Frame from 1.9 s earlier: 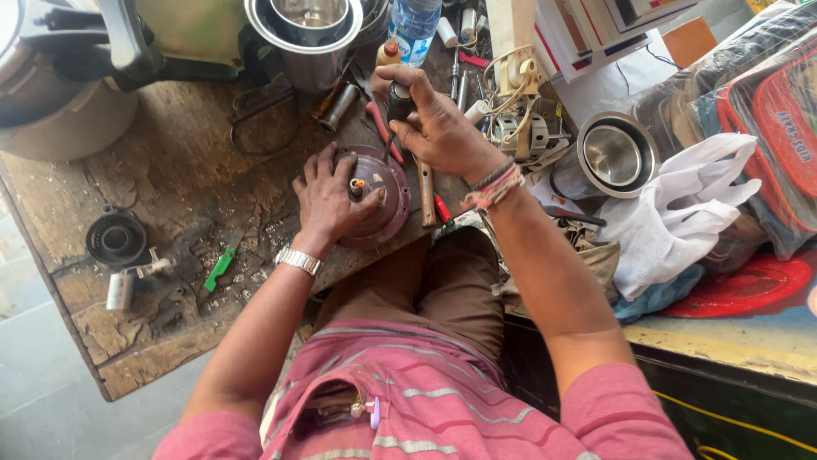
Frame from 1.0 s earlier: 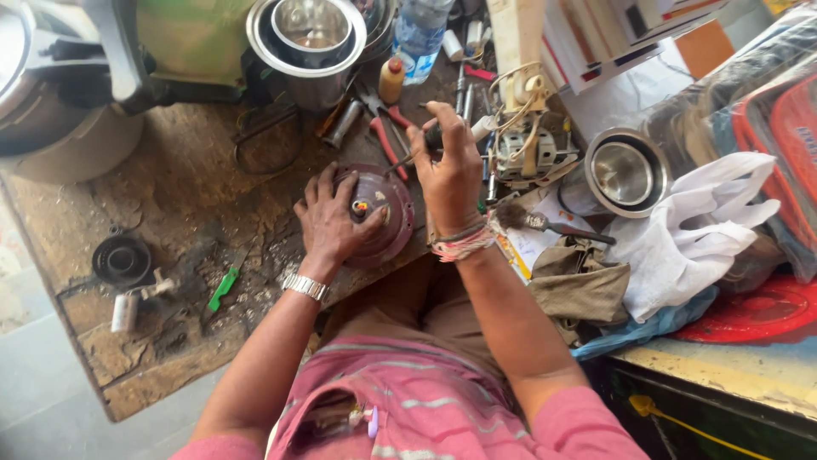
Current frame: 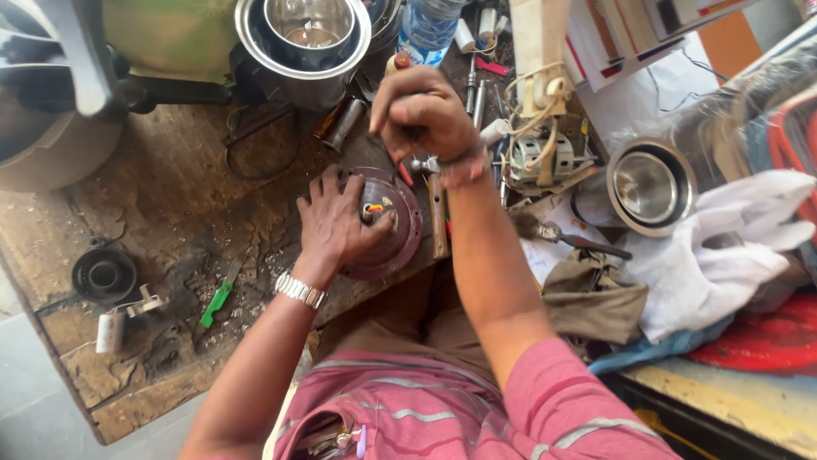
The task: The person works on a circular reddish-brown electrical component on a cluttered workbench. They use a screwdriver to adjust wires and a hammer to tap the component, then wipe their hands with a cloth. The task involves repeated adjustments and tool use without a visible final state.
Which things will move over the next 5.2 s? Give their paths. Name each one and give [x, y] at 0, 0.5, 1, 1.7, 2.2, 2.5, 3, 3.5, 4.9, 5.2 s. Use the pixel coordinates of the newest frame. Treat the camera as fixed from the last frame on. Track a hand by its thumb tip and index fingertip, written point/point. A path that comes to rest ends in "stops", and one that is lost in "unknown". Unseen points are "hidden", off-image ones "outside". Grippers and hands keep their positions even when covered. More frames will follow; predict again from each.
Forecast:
black-handled screwdriver: [411, 132] [405, 127] [401, 117] [385, 133] [427, 115] [420, 125] [465, 212] [445, 185] [432, 170] [422, 168]
left hand: [390, 220]/[360, 180] [383, 221]/[357, 182] [387, 222]/[359, 184] [385, 216]/[358, 181] [384, 223]/[359, 178] [380, 214]/[351, 180] [386, 236]/[355, 179] [395, 229]/[345, 190] stops
right hand: [394, 108]/[375, 127] [401, 69]/[393, 89] [399, 84]/[392, 97] [373, 89]/[378, 113] [444, 76]/[441, 87] [434, 71]/[433, 86] [479, 169]/[483, 180] [459, 154]/[469, 137] [464, 132]/[445, 124] [432, 156]/[422, 161]

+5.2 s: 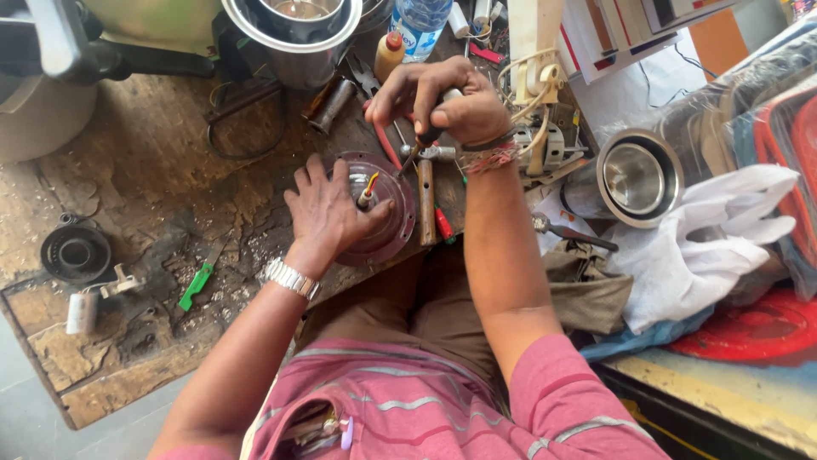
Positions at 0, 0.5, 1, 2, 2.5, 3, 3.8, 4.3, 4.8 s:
round reddish-brown fan motor: [363, 208] [358, 212] [355, 215] [363, 208] [362, 210] [359, 207] [352, 239] [351, 227] [353, 229]
black-handled screwdriver: [428, 135] [419, 119] [454, 183] [426, 186] [442, 154] [444, 170] [476, 188] stops
left hand: [389, 207]/[342, 167] [388, 207]/[339, 166] [369, 219]/[323, 151] [379, 205]/[338, 169] [380, 207]/[338, 174] [376, 202]/[337, 165] [370, 217]/[352, 183] [369, 201]/[367, 225] [373, 188]/[360, 225]
right hand: [437, 125]/[426, 130] [402, 83]/[395, 93] [480, 135]/[471, 146] [435, 155]/[423, 165] [469, 116]/[450, 130] [441, 127]/[446, 140] [438, 234]/[438, 211] [358, 276]/[359, 234] [368, 269]/[357, 232]

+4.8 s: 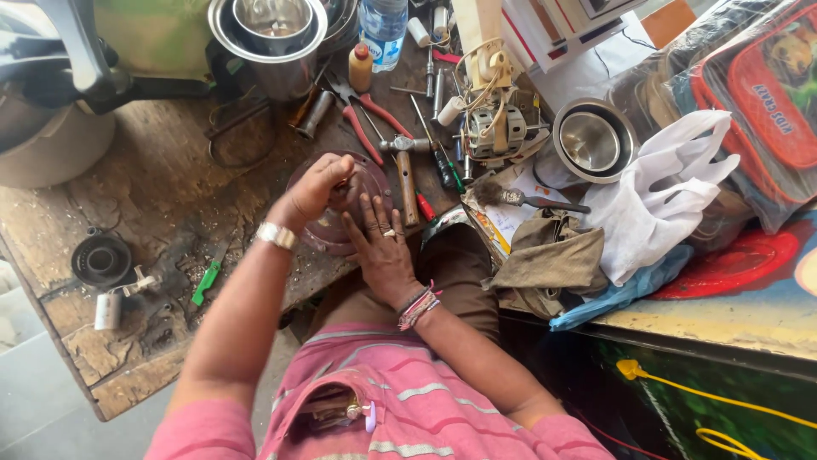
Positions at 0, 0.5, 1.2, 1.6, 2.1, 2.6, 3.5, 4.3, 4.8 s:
round reddish-brown fan motor: [340, 204] [344, 201] [339, 202] [338, 202] [335, 202] [335, 200] [323, 204] [328, 225] [389, 250]
wooden-handled ball-peen hammer: [406, 180] [406, 174] [415, 166] [439, 205] [446, 207] [418, 158] [418, 143] stops
left hand: [349, 160]/[345, 198] [338, 225]/[326, 145] [357, 202]/[323, 157] [352, 199]/[312, 161] [352, 199]/[311, 161] [349, 198]/[311, 160] [344, 171]/[335, 199] [377, 205]/[367, 211] [402, 212]/[394, 229]
right hand: [361, 245]/[345, 209] [401, 199]/[412, 164] [411, 162]/[416, 139] [443, 185]/[435, 192] [455, 193]/[437, 199] [412, 170]/[418, 144] [380, 181]/[378, 187] [375, 204]/[369, 202] [359, 182]/[357, 179]

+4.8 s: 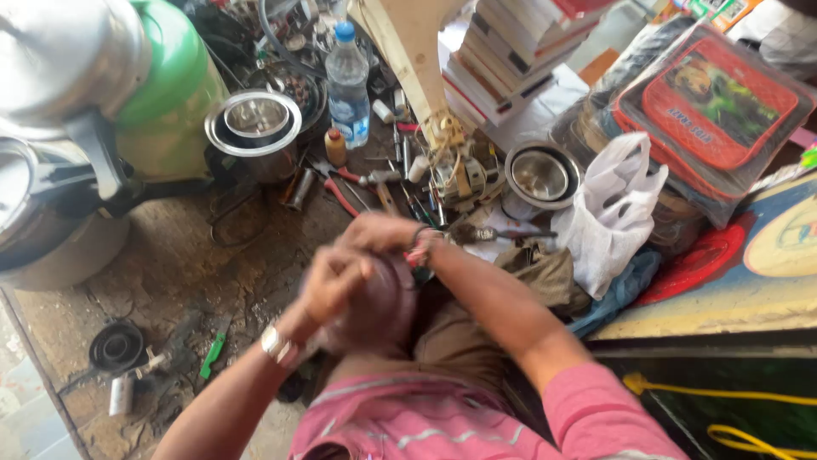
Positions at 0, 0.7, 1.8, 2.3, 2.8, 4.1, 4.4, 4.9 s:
round reddish-brown fan motor: [366, 300] [315, 262] [327, 264] [328, 259] [324, 264] [325, 263] [378, 316] [328, 238]
wooden-handled ball-peen hammer: [387, 201] [387, 201] [375, 196] [402, 217] [393, 252] [389, 201] stops
left hand: [370, 264]/[367, 280] [315, 209]/[319, 241] [345, 220]/[337, 250] [359, 282]/[315, 237] [354, 280]/[313, 243] [356, 238]/[354, 247] [410, 357]/[393, 341] [355, 195]/[352, 226]
right hand: [334, 244]/[334, 242] [412, 311]/[410, 311] [382, 202]/[387, 174] [401, 230]/[407, 205] [403, 261]/[403, 239] [370, 252]/[366, 257] [338, 278]/[340, 275] [397, 341]/[395, 336]

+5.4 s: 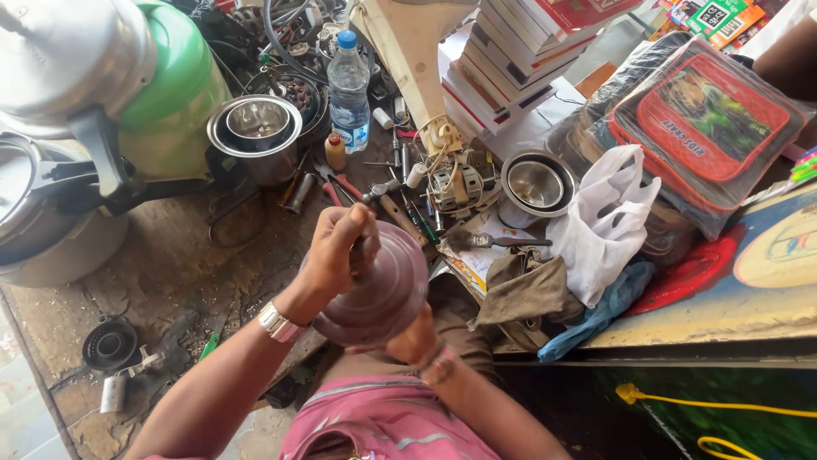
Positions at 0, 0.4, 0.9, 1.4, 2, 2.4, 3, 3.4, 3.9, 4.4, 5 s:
round reddish-brown fan motor: [369, 284] [375, 313] [382, 264] [339, 282] [345, 289] [349, 286] [360, 312] [318, 294] [323, 288] [350, 266] [326, 242]
left hand: [355, 210]/[363, 251] [316, 264]/[349, 292] [180, 100]/[284, 175] [333, 130]/[329, 194] [322, 144]/[329, 207] [257, 112]/[306, 199] [361, 164]/[349, 223] [303, 195]/[303, 240] [300, 214]/[307, 250] [235, 238]/[279, 254] [347, 245]/[294, 215]
right hand: [381, 290]/[358, 296] [365, 289]/[333, 300] [427, 203]/[392, 198] [357, 315]/[329, 330] [366, 248]/[321, 253] [398, 256]/[360, 264] [350, 291]/[316, 309] [381, 306]/[355, 329] [385, 311]/[341, 312] [338, 294]/[371, 231] [363, 245]/[363, 248]

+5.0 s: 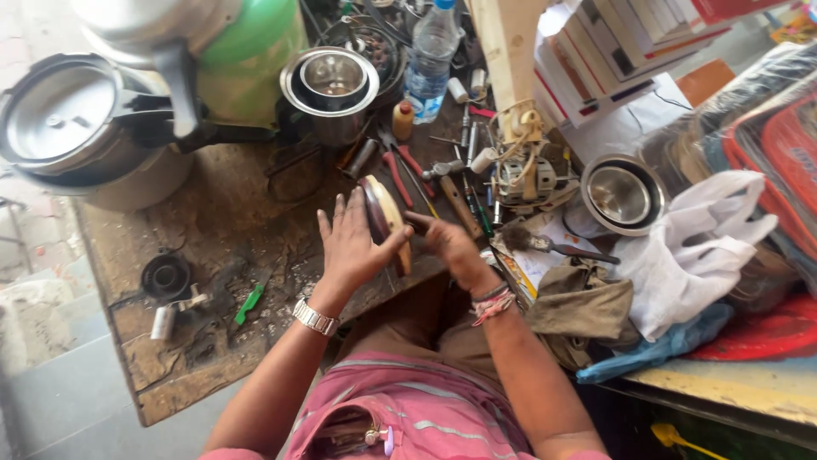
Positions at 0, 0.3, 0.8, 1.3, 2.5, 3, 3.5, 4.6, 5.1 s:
round reddish-brown fan motor: [384, 225] [385, 219] [383, 217] [379, 220] [384, 220] [419, 235] [418, 313] [378, 246] [375, 244]
wooden-handled ball-peen hammer: [454, 199] [451, 189] [449, 185] [452, 234] [456, 201] stops
left hand: [405, 231]/[355, 189] [402, 218]/[361, 179] [398, 216]/[362, 176] [395, 213]/[362, 174] [399, 215]/[368, 177] [363, 207]/[374, 196] [458, 363]/[432, 347] [402, 189]/[394, 221] [396, 182]/[390, 214]
right hand: [423, 236]/[421, 237] [449, 217]/[454, 194] [469, 200]/[463, 185] [455, 234]/[440, 242] [431, 213]/[442, 193] [431, 248]/[426, 232] [389, 264]/[382, 270] [457, 338]/[453, 333] [472, 332]/[466, 329]

